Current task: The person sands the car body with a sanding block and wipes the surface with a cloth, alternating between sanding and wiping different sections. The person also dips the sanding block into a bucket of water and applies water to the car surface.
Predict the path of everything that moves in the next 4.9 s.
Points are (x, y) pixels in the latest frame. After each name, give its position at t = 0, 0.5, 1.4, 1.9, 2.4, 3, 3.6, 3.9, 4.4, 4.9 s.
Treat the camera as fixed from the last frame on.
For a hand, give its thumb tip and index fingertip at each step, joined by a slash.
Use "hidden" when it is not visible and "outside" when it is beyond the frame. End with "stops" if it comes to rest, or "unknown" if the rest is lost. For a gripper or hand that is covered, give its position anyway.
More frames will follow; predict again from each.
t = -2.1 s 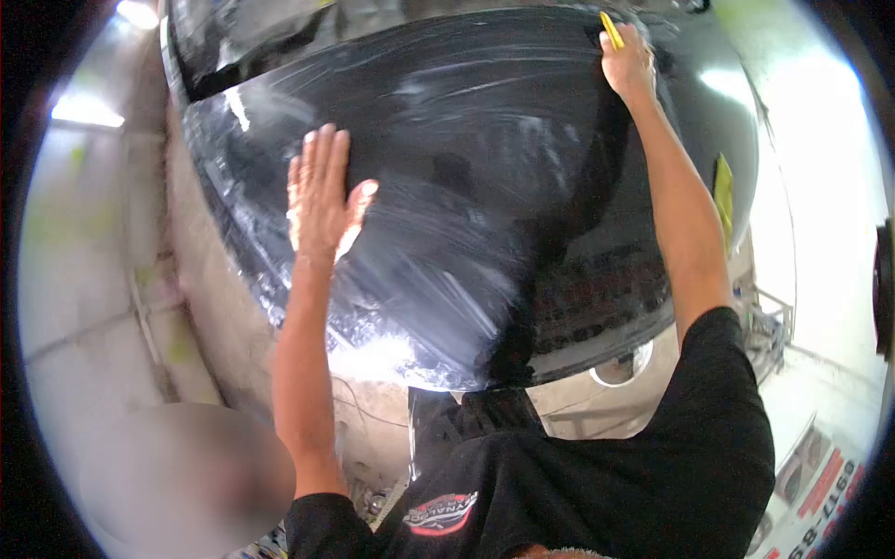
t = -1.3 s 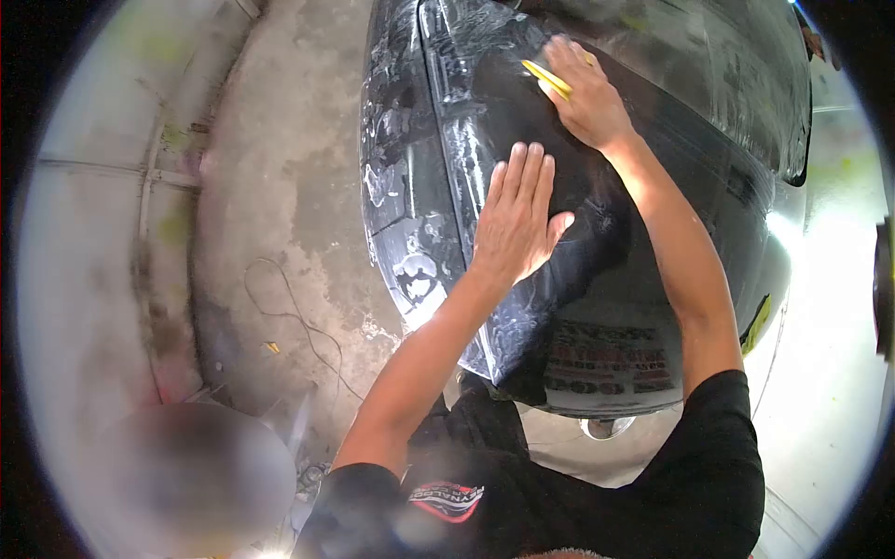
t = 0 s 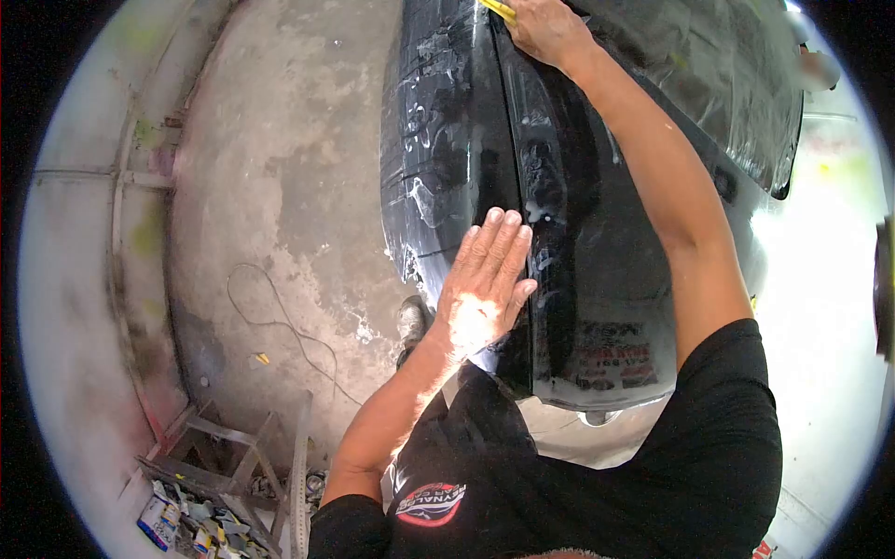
yellow sanding block with gray sandpaper: (498, 8) (510, 37) (562, 343) (575, 261) (584, 192) (620, 266) (590, 390) (592, 390) (625, 121) (611, 399)
left hand: (528, 282)/(525, 230) (513, 297)/(510, 249) (515, 284)/(514, 249) (533, 355)/(538, 328) (560, 280)/(559, 246) (563, 280)/(563, 246) (559, 276)/(562, 245) stops
right hand: (508, 20)/outside (520, 52)/(510, 19) (570, 337)/(568, 307) (581, 265)/(591, 228) (577, 203)/(600, 163) (616, 279)/(625, 252) (591, 383)/(604, 360) (596, 387)/(608, 364) (625, 137)/(624, 106) (605, 400)/(631, 379)

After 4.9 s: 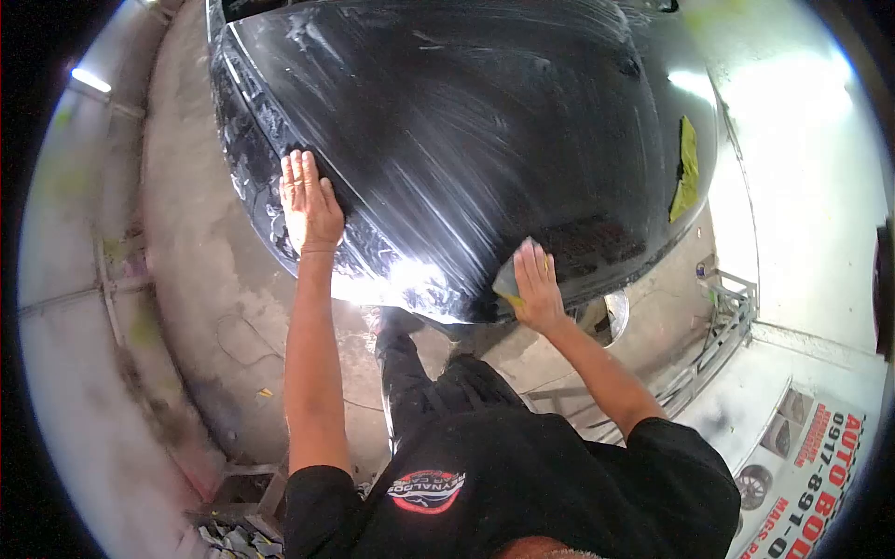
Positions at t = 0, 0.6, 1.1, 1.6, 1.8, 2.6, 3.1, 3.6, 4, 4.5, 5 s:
yellow sanding block with gray sandpaper: (508, 286) (352, 62) (545, 306) (521, 315) (475, 312) (438, 252) (522, 335) (479, 309) (472, 304) (477, 271) (505, 319)
left hand: (322, 177)/(305, 150) (328, 177)/(303, 153) (496, 294)/(472, 260) (447, 351)/(433, 332) (446, 348)/(430, 326) (485, 295)/(452, 276) (524, 344)/(511, 333) (496, 354)/(482, 344) (458, 337)/(436, 328) (496, 325)/(469, 304) (500, 327)/(486, 303)
right hand: (503, 292)/(520, 254) (354, 71)/(358, 36) (549, 316)/(544, 288) (533, 310)/(512, 300) (483, 302)/(462, 288) (455, 252)/(426, 245) (534, 330)/(516, 323) (487, 303)/(465, 310) (479, 297)/(455, 294) (480, 295)/(471, 279) (484, 279)/(473, 297)

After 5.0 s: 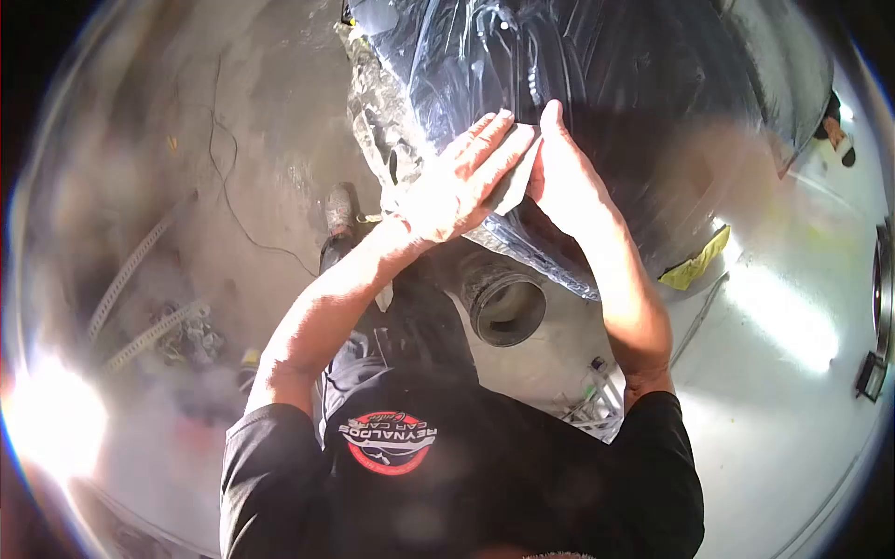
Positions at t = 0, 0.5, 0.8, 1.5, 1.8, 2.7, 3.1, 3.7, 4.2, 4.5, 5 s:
yellow sanding block with gray sandpaper: (516, 176) (350, 196) (362, 201) (288, 187) (253, 179) (292, 121) (350, 109) (469, 124) (459, 81) (459, 81) (475, 28)
yellow-green cloth: (695, 261) (691, 255) (692, 215) outside hidden outside (501, 188) (594, 113) stops
left hand: (496, 185)/(527, 131) (359, 198)/(348, 180) (369, 209)/(360, 195) (291, 187)/(284, 179) (254, 174)/(252, 171) (294, 120)/(286, 115) (357, 118)/(349, 102) (465, 148)/(457, 103) (447, 120)/(440, 65) (443, 111)/(440, 62) (462, 46)/(461, 7)
right hand: (543, 114)/(501, 129) (703, 257)/(717, 259) (681, 208)/(704, 209) outside unknown

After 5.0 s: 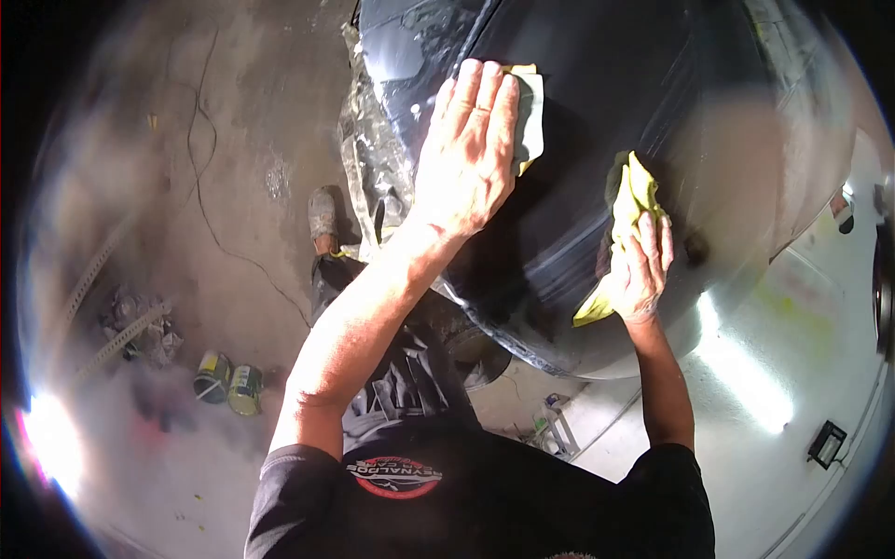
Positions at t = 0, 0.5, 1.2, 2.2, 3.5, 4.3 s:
yellow sanding block with gray sandpaper: (524, 115) (587, 10) outside (485, 147) (452, 255) (541, 131)
yellow-green cloth: (625, 231) (628, 228) (628, 230) (624, 344) (571, 366) (609, 371)
left hand: (498, 132)/(515, 82) (560, 20)/outside outside (470, 165)/(495, 121) (454, 268)/(458, 238) (529, 145)/(556, 103)
right hand: (617, 250)/(624, 227) (616, 255)/(621, 234) (615, 252)/(622, 238) (632, 353)/(637, 343) (589, 373)/(582, 362) (631, 380)/(629, 366)

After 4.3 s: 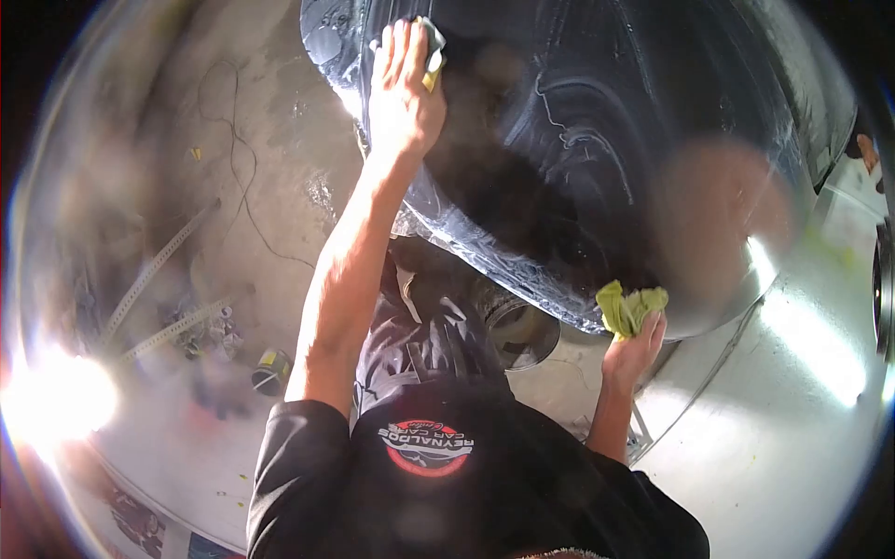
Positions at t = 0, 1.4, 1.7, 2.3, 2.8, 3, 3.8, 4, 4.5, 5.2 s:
yellow sanding block with gray sandpaper: (431, 50) (393, 109) (418, 163) (456, 103) (448, 41) outside (354, 55) (275, 86) outside (516, 102)
yellow-green cloth: (629, 307) (638, 249) (635, 247) (633, 242) (615, 264) (633, 191) (618, 178) (517, 116) (486, 37) (575, 315)
left hand: (432, 66)/(425, 24) (406, 118)/(378, 86) (425, 160)/(412, 121) (445, 124)/(445, 75) (433, 60)/(447, 7) outside (356, 67)/(382, 20) (299, 84)/(316, 62) outside (505, 99)/(552, 114)
right hand: (656, 314)/(654, 300) (636, 252)/(653, 238) (636, 254)/(656, 238) (640, 261)/(658, 247) (613, 250)/(633, 244) (613, 157)/(639, 153) (583, 136)/(633, 139) (452, 115)/(497, 80) (430, 2)/outside (576, 316)/(574, 314)

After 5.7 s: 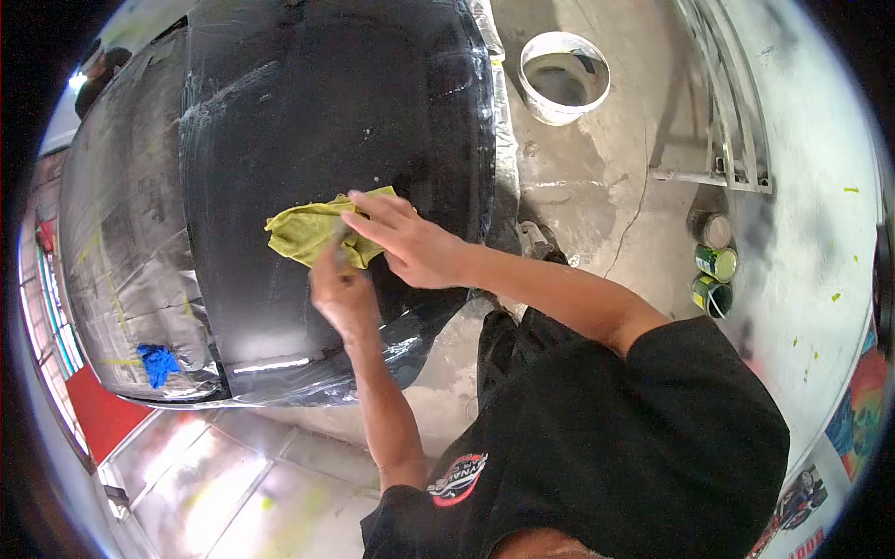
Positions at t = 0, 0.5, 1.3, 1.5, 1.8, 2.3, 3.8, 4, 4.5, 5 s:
yellow sanding block with gray sandpaper: (343, 238) (518, 279) (520, 333) (502, 349) (373, 420) (421, 375) (439, 285) (456, 236) (436, 242) (511, 227)
yellow-green cloth: (324, 229) (340, 218) (340, 218) (340, 218) (340, 218) (340, 218) (349, 223) (350, 219) (351, 220) (384, 212)
left hand: (352, 254)/(340, 238) (441, 303)/(447, 280) (387, 369)/(398, 354) (366, 383)/(373, 370) (359, 402)/(361, 399) (382, 359)/(380, 354) (363, 262)/(345, 232) (362, 261)/(344, 231) (364, 261)/(345, 228) (438, 256)/(426, 224)
right hand: (390, 249)/(347, 216) (512, 288)/(519, 270) (516, 338)/(516, 331) (497, 354)/(503, 342) (375, 421)/(368, 407) (416, 375)/(420, 362) (437, 287)/(458, 275) (444, 256)/(462, 242) (435, 258)/(459, 235) (491, 232)/(494, 230)

